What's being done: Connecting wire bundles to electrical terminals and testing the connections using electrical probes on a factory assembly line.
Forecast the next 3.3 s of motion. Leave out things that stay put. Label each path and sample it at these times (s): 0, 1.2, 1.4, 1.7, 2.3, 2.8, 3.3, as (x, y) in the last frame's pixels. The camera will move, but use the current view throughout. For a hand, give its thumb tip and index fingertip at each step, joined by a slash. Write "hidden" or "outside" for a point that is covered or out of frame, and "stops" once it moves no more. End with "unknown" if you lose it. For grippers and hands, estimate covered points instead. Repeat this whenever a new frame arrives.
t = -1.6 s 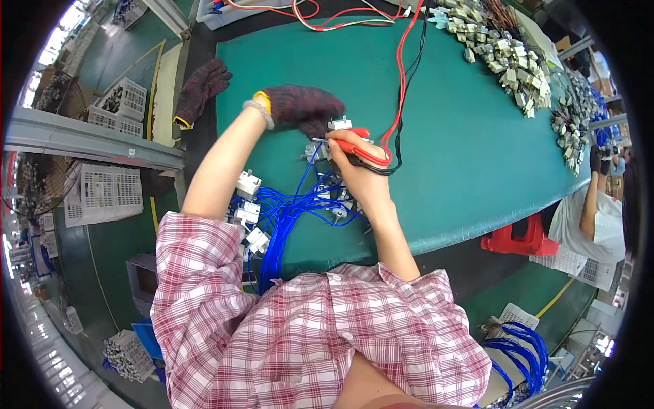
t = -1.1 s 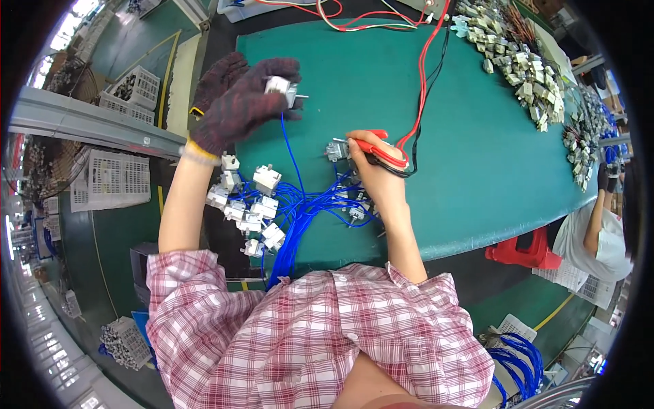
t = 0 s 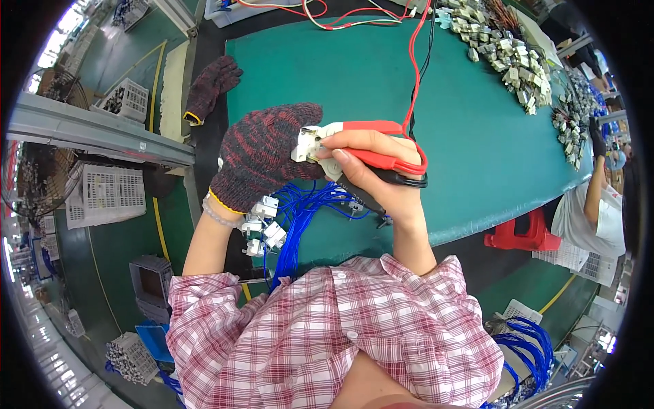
red and black test probes: (370, 164) (506, 150) (478, 148) (465, 155) (393, 168) (368, 171) (365, 170)
white terminal block with blue wire: (308, 144) (208, 218) (225, 222) hidden hidden hidden hidden
white terminal block with blue wire: hidden (373, 138) (373, 138) (375, 141) (327, 136) (308, 164) (308, 168)
left hand: (320, 166)/(316, 112) (200, 228)/(186, 204) (217, 181)/(207, 159) (372, 148)/(376, 121) (334, 166)/(348, 116) (314, 181)/(324, 132) (319, 184)/(326, 136)
right hand: (339, 154)/(330, 141) (519, 145)/(515, 128) (490, 139)/(482, 123) (470, 139)/(461, 127) (383, 149)/(373, 140) (350, 158)/(339, 150) (337, 170)/(331, 159)

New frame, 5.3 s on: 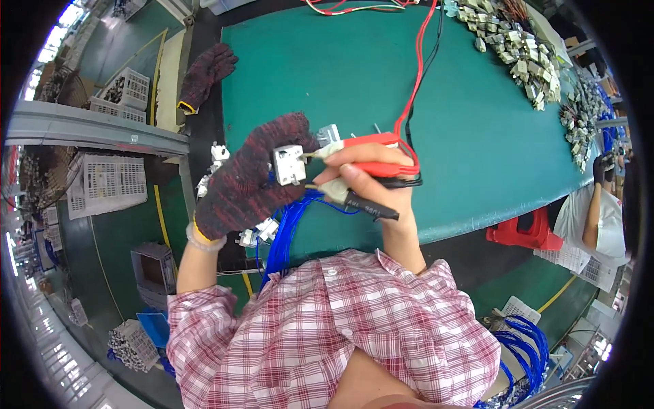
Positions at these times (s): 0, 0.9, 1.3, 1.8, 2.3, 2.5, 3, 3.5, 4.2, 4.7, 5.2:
red and black test probes: (368, 177) (357, 187) (353, 182) (336, 183) (454, 170) (451, 173) (430, 164) (333, 188) (325, 172) (326, 170) (426, 133)
white terminal block with blue wire: (289, 164) (301, 175) (297, 175) (283, 185) (223, 201) (219, 213) hidden hidden hidden hidden hidden
white terminal block with blue wire: (328, 135) (328, 135) (328, 135) (328, 135) (328, 135) (328, 135) (293, 130) (271, 186) (272, 178) (270, 189) (234, 214)
left hand: (300, 193)/(297, 128) (304, 196)/(307, 134) (308, 195)/(309, 131) (291, 202)/(281, 143) (217, 193)/(209, 166) (300, 147)/(304, 110) (294, 151)/(302, 119) (291, 211)/(298, 151) (289, 200)/(297, 148) (293, 201)/(299, 154) (247, 217)/(248, 186)
right hand: (347, 169)/(336, 160) (337, 183)/(325, 172) (318, 191)/(311, 173) (300, 201)/(289, 188) (461, 165)/(448, 144) (460, 168)/(448, 149) (422, 150)/(414, 137) (311, 184)/(299, 180) (297, 185)/(288, 173) (290, 185)/(281, 174) (436, 119)/(410, 106)

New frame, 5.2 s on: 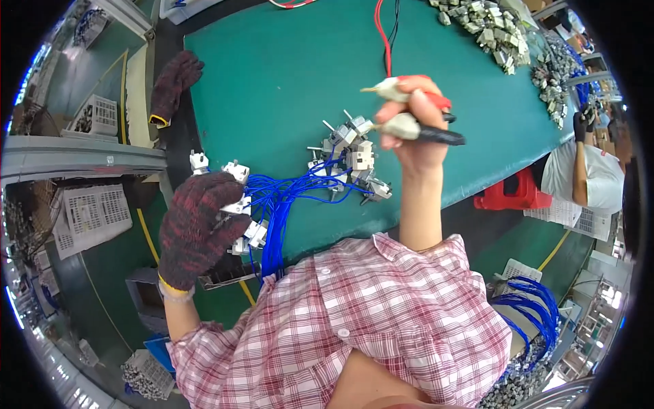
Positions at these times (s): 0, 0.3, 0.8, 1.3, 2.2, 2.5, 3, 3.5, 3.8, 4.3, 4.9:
red and black test probes: (414, 112) (420, 131) (433, 141) (330, 163) (305, 161) (307, 158) (416, 139) (442, 143) (449, 142) (356, 157) (346, 152)
white terminal block with blue wire: (345, 134) (345, 134) (358, 135) (271, 160) (256, 163) (256, 159) (213, 170) hidden hidden hidden hidden
white terminal block with blue wire: (361, 126) (361, 126) (361, 126) (361, 126) (361, 126) (361, 126) (361, 126) (370, 133) (372, 112) (296, 143) (288, 153)
left hand: (244, 213)/(244, 180) (248, 183)/(246, 149) (344, 147)/(359, 119) (277, 173)/(277, 133) (272, 175)/(264, 141) (260, 165)/(264, 130) (211, 151)/(211, 138) (356, 128)/(374, 110) (356, 110)/(378, 95) (300, 162)/(303, 113) (294, 176)/(294, 128)
right hand: (422, 100)/(397, 89) (426, 116)/(408, 105) (435, 124)/(421, 115) (310, 159)/(293, 151) (270, 173)/(260, 159) (279, 168)/(268, 153) (416, 120)/(401, 106) (448, 128)/(434, 114) (454, 131)/(443, 117) (340, 146)/(328, 138) (322, 155)/(308, 145)

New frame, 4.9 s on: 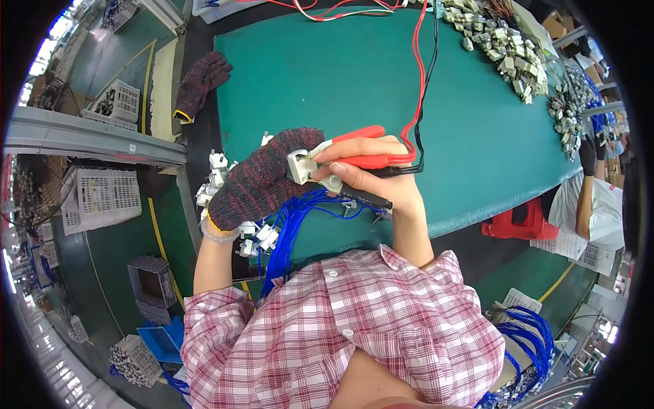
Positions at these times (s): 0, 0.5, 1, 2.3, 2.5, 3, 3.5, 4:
red and black test probes: (358, 168) (359, 169) (347, 167) (436, 147) (445, 151) (381, 171) (358, 178) (363, 182)
white terminal block with blue wire: (391, 166) (391, 166) (391, 166) (391, 166) (384, 152) (354, 160) (302, 179) (305, 175)
left hand: (305, 188)/(307, 140) (308, 191)/(309, 142) (309, 190)/(310, 147) (346, 147)/(357, 124) (353, 153)/(369, 135) (317, 180)/(334, 133) (310, 191)/(319, 141) (313, 192)/(322, 142)
right hand: (334, 169)/(321, 159) (337, 173)/(325, 160) (322, 179)/(314, 167) (438, 133)/(424, 121) (449, 137)/(436, 124) (368, 158)/(356, 149) (341, 172)/(331, 163) (344, 177)/(332, 168)

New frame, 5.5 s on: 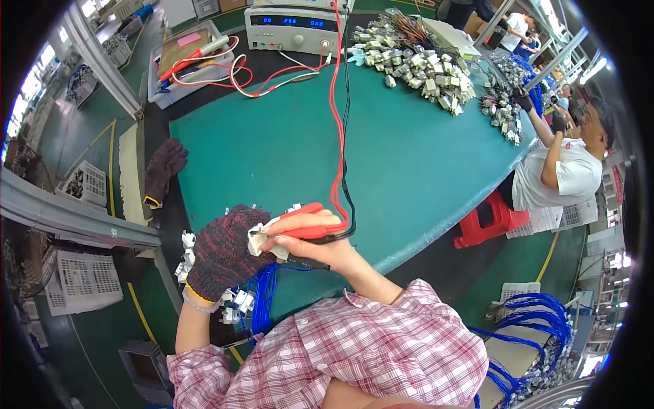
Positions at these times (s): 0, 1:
red and black test probes: (298, 232) (366, 203)
left hand: (273, 248)/(264, 217) (300, 220)/(301, 194)
right hand: (283, 240)/(270, 231) (362, 190)/(351, 179)

